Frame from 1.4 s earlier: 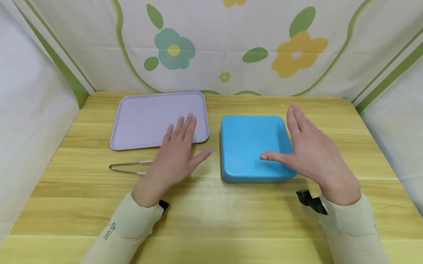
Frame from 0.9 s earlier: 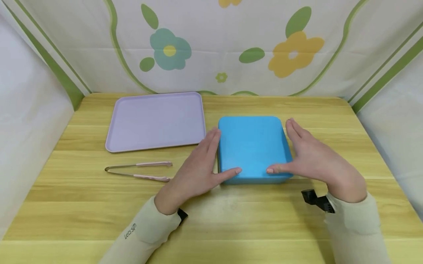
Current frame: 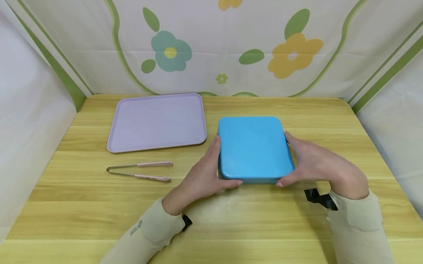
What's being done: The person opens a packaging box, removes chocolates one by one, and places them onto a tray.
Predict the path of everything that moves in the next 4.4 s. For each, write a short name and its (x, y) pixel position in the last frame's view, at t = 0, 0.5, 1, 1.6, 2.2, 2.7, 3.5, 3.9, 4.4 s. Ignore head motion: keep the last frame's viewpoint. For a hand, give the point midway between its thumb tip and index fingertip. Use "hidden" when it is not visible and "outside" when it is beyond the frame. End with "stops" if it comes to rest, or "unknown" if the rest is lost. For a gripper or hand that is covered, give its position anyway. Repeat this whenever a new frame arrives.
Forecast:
blue square tin lid: (254, 147) (254, 147) (255, 147) (255, 147) (256, 147) (256, 146) (257, 145) (258, 143) (258, 126)
right hand: (280, 156) (280, 161) (281, 155) (281, 156) (280, 155) (282, 156) (281, 155) (284, 151) (286, 125)

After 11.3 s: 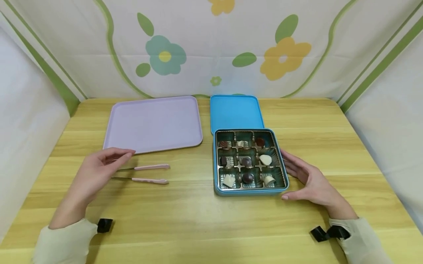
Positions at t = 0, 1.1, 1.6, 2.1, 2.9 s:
pink-tipped metal tongs: (137, 174) (147, 174) (150, 164) (169, 141) (202, 135)
left hand: (129, 155) (142, 176) (144, 168) (164, 144) (201, 137)

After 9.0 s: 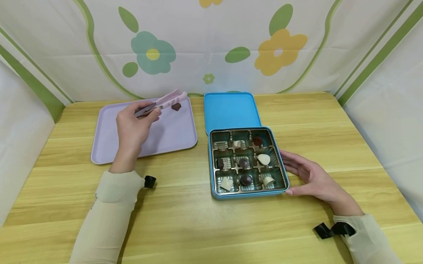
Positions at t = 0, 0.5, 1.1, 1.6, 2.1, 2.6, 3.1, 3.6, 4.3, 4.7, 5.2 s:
pink-tipped metal tongs: (157, 106) (168, 106) (180, 114) (192, 139) (200, 152) (204, 152) (205, 151) (201, 150) stops
left hand: (156, 106) (165, 107) (177, 117) (189, 142) (198, 157) (203, 154) (201, 155) (197, 154) (197, 154) (197, 154) (194, 152)

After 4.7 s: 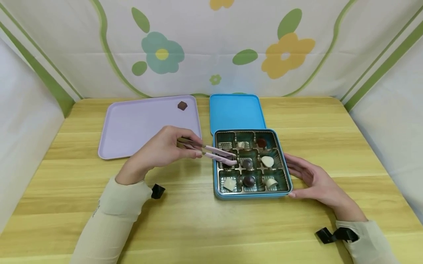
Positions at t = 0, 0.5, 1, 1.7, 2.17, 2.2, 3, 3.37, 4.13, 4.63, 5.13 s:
pink-tipped metal tongs: (204, 150) (203, 148) (174, 133) (159, 124) (157, 123) (156, 123) (151, 120) (158, 120) (148, 121) (146, 121) (143, 119)
dark square chocolate: (228, 161) (229, 159) (208, 137) (186, 124) (181, 120) (181, 120) (176, 117) (185, 119) (179, 115) stops
left hand: (202, 153) (199, 151) (169, 133) (154, 124) (151, 124) (150, 123) (147, 121) (153, 121) (146, 122) (145, 121) (141, 119)

